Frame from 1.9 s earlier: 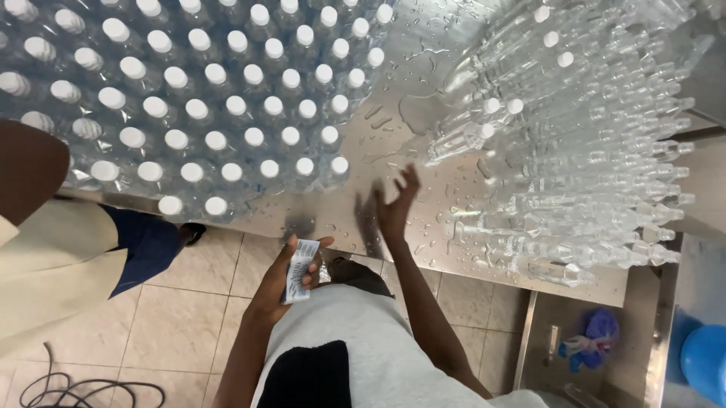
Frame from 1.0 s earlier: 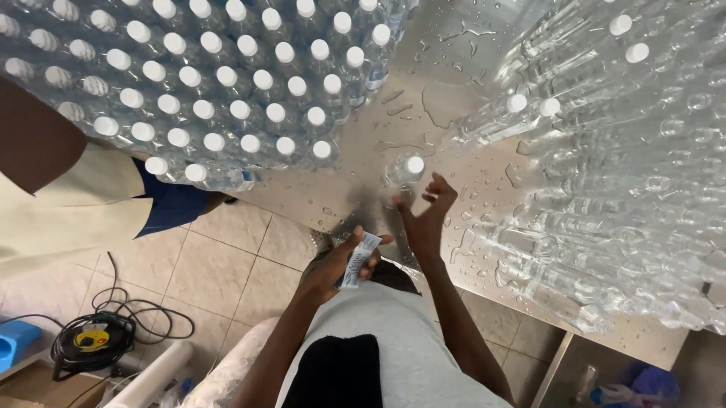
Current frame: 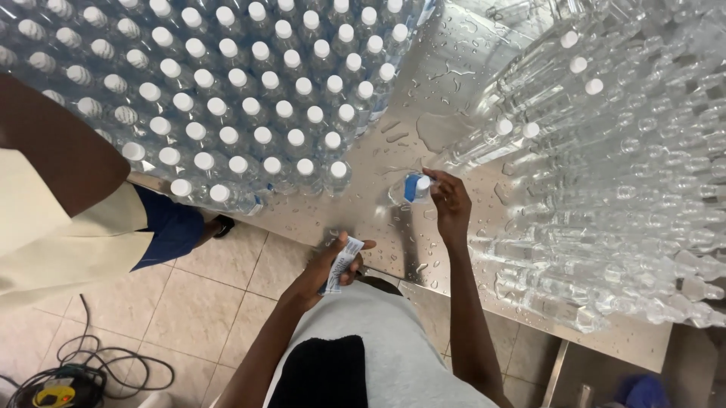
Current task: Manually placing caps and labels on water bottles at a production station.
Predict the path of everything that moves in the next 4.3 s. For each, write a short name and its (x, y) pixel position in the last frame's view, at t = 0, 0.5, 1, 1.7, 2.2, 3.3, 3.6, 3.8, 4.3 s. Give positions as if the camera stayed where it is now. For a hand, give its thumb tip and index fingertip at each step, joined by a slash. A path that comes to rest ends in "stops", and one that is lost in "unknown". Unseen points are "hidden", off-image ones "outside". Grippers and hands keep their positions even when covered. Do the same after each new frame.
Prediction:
stack of bottle labels: (344, 264) (336, 267) (324, 280) (292, 279) (271, 250) (356, 273) (364, 285) (364, 286) (356, 277)
white-capped water bottle: (410, 188) (406, 187) (407, 187) (300, 220) (257, 202) stops
white-capped water bottle: (475, 143) (475, 143) (475, 143) (475, 143) (475, 143) (381, 226) stops
blue sleeve label: (411, 188) (399, 188) (396, 191) (304, 226) hidden hidden hidden hidden hidden
left hand: (342, 232)/(372, 245) (333, 236)/(364, 247) (317, 249)/(350, 257) (271, 253)/(305, 251) (247, 229)/(283, 221) (362, 236)/(385, 262) (378, 251)/(390, 275) (376, 255)/(387, 280) (362, 242)/(380, 269)
right hand: (432, 186)/(434, 173) (395, 200)/(421, 174) (388, 204)/(408, 187) (295, 232)/(313, 198) (432, 181)/(450, 168) (390, 253)/(387, 207) (373, 273)/(378, 254) (382, 260)/(383, 247) (396, 242)/(392, 229)

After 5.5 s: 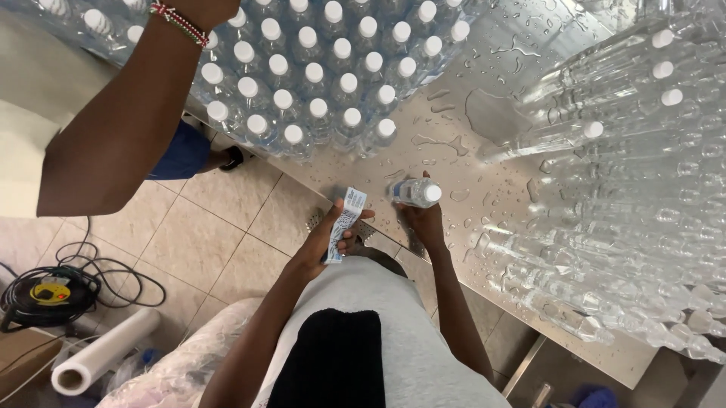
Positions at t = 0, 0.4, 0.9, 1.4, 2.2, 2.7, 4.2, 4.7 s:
stack of bottle labels: (346, 224) (322, 229) (310, 212) (353, 223) (371, 220) (368, 220) (333, 241) (332, 240)
white-capped water bottle: (414, 193) (403, 192) (328, 153) stops
white-capped water bottle: (544, 143) (544, 143) (544, 143) (547, 137) (423, 176) (413, 185) (417, 186) (411, 182)
blue sleeve label: hidden hidden hidden hidden hidden hidden (424, 177) (400, 183)
left hand: (336, 198)/(369, 212) (310, 203)/(347, 215) (289, 185)/(325, 207) (344, 193)/(389, 211) (367, 192)/(401, 213) (362, 190)/(394, 212) (329, 206)/(369, 216) (325, 208)/(365, 215)
right hand: (396, 200)/(417, 178) (396, 206)/(418, 184) (342, 180)/(357, 161) (522, 134)/(575, 140) (409, 199)/(453, 160) (398, 194)/(431, 167) (412, 199)/(462, 160) (396, 194)/(432, 163)

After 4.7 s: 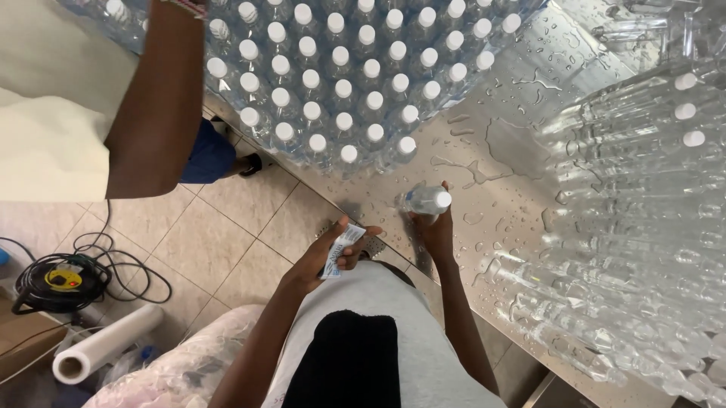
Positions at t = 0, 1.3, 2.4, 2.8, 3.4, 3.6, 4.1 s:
stack of bottle labels: (343, 249) (295, 251) (410, 279) (370, 315) outside outside outside
white-capped water bottle: (423, 201) (375, 180) stops
left hand: (339, 217)/(376, 228) (298, 216)/(336, 231) (427, 247)/(422, 274) (368, 279)/(376, 304) outside outside outside
right hand: (408, 211)/(446, 184) (371, 196)/(400, 176) (427, 261)/(405, 237) (374, 295)/(371, 283) outside outside outside

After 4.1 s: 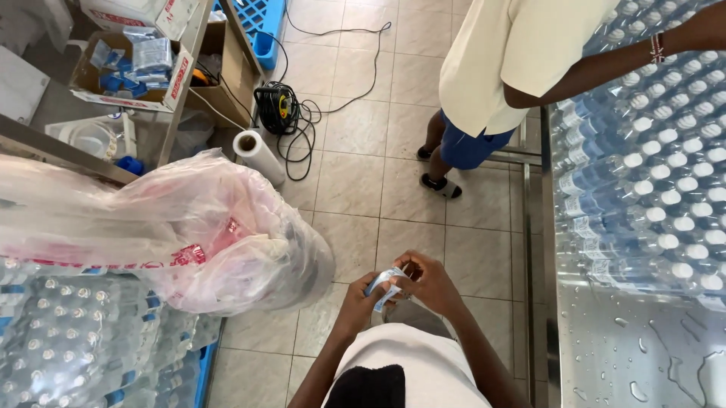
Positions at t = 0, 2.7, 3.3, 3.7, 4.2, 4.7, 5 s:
right hand: (389, 278)/(395, 271) (467, 309)/(460, 304) (618, 391)/(637, 397) (663, 404)/outside (698, 390)/outside outside (699, 392)/outside

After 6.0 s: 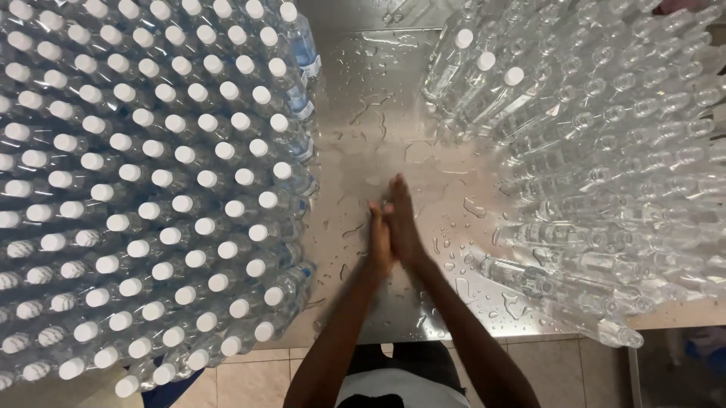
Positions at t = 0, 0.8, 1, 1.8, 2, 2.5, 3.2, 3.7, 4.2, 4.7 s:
left hand: (363, 202)/(396, 186) (368, 195)/(408, 179) (368, 220)/(412, 193) (396, 203)/(400, 208) (363, 180)/(358, 172) (344, 167)/(354, 153) (388, 190)/(411, 184) (341, 173)/(339, 160) (374, 162)/(386, 149) (387, 210)/(411, 206)
right hand: (386, 205)/(389, 177) (373, 219)/(367, 197) (376, 217)/(361, 204) (394, 217)/(390, 205) (423, 193)/(424, 181) (384, 158)/(374, 153) (396, 190)/(389, 165) (475, 169)/(475, 155) (399, 160)/(387, 156) (379, 222)/(375, 213)

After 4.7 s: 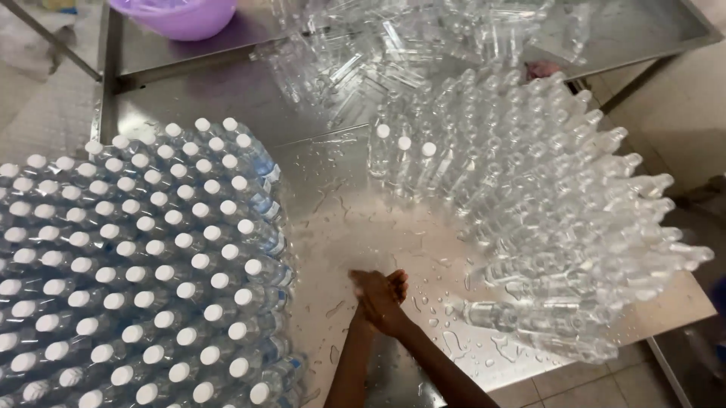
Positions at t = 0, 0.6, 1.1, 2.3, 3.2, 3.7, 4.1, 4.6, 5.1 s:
blue bowl of white caps: hidden outside outside outside outside outside (723, 376) outside outside
left hand: (360, 283)/(381, 274) (420, 346)/(411, 341) (511, 406)/(472, 400) outside outside outside outside outside unknown
right hand: (352, 296)/(348, 288) (387, 328)/(385, 338) (490, 388)/(465, 380) outside outside outside outside outside outside

